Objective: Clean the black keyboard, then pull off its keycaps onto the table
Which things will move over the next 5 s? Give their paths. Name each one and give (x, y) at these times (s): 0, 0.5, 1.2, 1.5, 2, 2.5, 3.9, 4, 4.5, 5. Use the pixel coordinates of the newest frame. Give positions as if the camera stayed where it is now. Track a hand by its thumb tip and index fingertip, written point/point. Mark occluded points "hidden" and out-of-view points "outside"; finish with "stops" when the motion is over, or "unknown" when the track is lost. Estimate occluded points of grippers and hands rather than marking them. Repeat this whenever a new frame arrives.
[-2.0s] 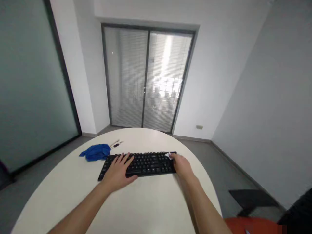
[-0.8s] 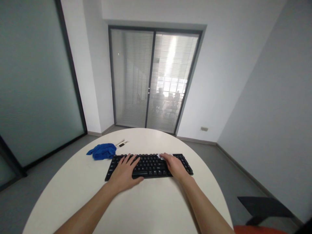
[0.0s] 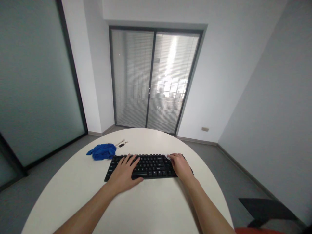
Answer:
white cleaning wipe: (169, 157) (166, 159) (166, 163) (166, 164) (169, 163) (167, 160) (164, 158) (165, 158) (167, 157) (167, 157)
right hand: (173, 160)/(167, 157) (173, 163)/(164, 162) (172, 165)/(165, 165) (172, 166)/(166, 167) (175, 166)/(170, 167) (172, 163)/(164, 160) (165, 159)/(162, 156) (168, 160)/(163, 157) (171, 158)/(167, 156) (171, 159)/(166, 157)

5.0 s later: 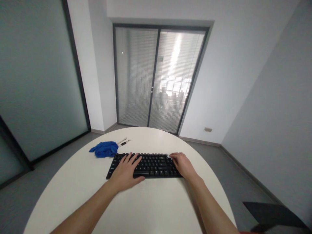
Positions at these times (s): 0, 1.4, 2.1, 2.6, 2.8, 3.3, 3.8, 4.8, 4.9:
white cleaning wipe: (170, 157) (171, 160) (171, 168) (171, 176) (171, 172) (175, 169) (178, 161) (176, 157) (175, 158)
right hand: (174, 158)/(168, 157) (180, 165)/(173, 164) (181, 174)/(174, 172) (179, 177)/(172, 177) (180, 173)/(174, 173) (184, 172)/(178, 171) (187, 165)/(180, 162) (181, 160)/(175, 158) (182, 162)/(175, 160)

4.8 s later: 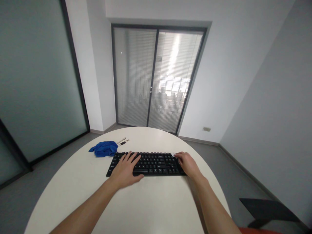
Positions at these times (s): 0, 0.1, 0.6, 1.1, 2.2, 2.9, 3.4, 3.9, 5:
white cleaning wipe: (175, 155) (174, 156) (177, 163) (183, 157) (181, 163) (184, 169) (187, 160) (182, 158) (185, 157)
right hand: (180, 159)/(174, 156) (180, 160)/(174, 158) (184, 167)/(178, 166) (185, 159)/(182, 157) (187, 168)/(182, 167) (191, 174)/(186, 173) (188, 158)/(184, 156) (189, 164)/(184, 160) (190, 159)/(185, 157)

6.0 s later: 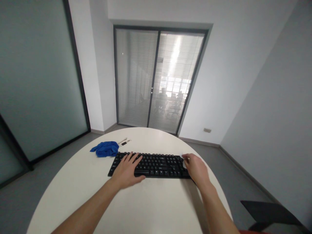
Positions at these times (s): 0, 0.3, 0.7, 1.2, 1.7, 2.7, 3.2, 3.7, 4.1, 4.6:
white cleaning wipe: (185, 162) (167, 163) (170, 167) (172, 168) (169, 173) (170, 160) (167, 162) (171, 161) (170, 158) (175, 157)
right hand: (187, 161)/(183, 158) (174, 167)/(168, 167) (175, 169)/(172, 168) (179, 172)/(173, 170) (177, 175)/(171, 175) (177, 164)/(172, 162) (173, 164)/(168, 164) (176, 163)/(173, 163) (175, 161)/(170, 159) (178, 160)/(173, 157)

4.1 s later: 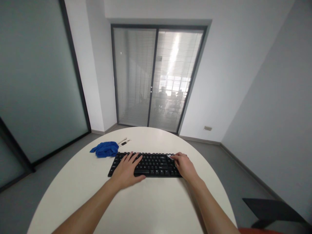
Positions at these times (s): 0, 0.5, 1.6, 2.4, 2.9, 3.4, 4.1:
white cleaning wipe: (171, 157) (176, 156) (167, 158) (166, 156) (175, 154) (174, 156) (162, 155)
right hand: (176, 160)/(170, 158) (179, 158)/(174, 156) (175, 162)/(167, 161) (175, 158)/(167, 156) (179, 156)/(172, 153) (178, 157)/(172, 156) (167, 159)/(161, 156)

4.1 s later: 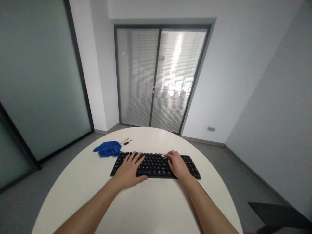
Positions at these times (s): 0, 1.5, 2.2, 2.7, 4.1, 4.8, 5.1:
white cleaning wipe: (164, 156) (166, 161) (162, 163) hidden (162, 167) (168, 173) (159, 173)
right hand: (169, 159)/(164, 157) (172, 164)/(166, 164) (170, 169)/(161, 167) (171, 169)/(162, 169) (171, 170)/(163, 169) (175, 175)/(168, 175) (167, 175)/(159, 175)

